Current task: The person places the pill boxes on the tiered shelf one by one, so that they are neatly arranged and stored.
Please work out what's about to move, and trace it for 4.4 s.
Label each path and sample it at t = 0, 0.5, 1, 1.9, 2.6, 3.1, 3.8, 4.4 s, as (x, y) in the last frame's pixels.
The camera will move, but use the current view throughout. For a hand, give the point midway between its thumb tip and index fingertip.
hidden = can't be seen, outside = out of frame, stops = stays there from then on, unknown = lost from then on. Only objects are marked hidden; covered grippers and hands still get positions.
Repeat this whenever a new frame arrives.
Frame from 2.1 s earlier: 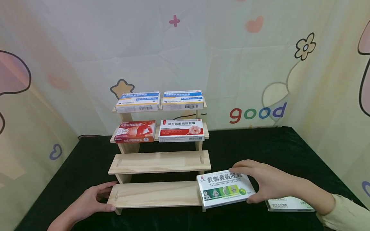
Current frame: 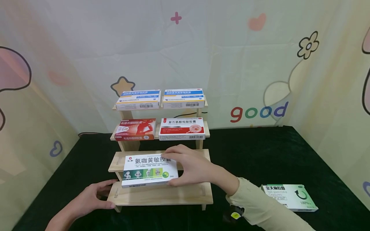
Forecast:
white pill box with green picture stripe: (150, 170) (140, 164) (134, 163) (130, 161) stops
right hand: (168, 166) (158, 161) (151, 160) (148, 159) (147, 158) (154, 156) (169, 159) (184, 160)

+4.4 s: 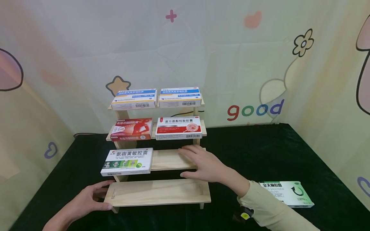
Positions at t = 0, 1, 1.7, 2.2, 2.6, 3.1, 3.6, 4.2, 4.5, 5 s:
white and green pill box with circular arrow: (287, 194) (287, 194) (287, 194) (287, 194) (285, 194) (285, 194) (285, 195) (271, 186) (268, 183) (260, 170)
right hand: (182, 159) (221, 159) (252, 166) (272, 177) (280, 186) (283, 190) (283, 190) (271, 182) (267, 179) (260, 166)

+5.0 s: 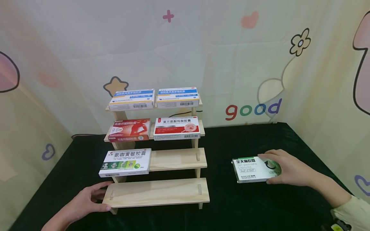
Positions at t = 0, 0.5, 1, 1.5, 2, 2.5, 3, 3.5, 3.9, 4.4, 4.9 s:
white and green pill box with circular arrow: (257, 169) (246, 161) (235, 156) (222, 157) (204, 155) (192, 155) (184, 157) (183, 160) (181, 160) stops
right hand: (258, 165) (249, 157) (238, 152) (227, 153) (211, 152) (199, 153) (192, 154) (190, 156) (189, 156) stops

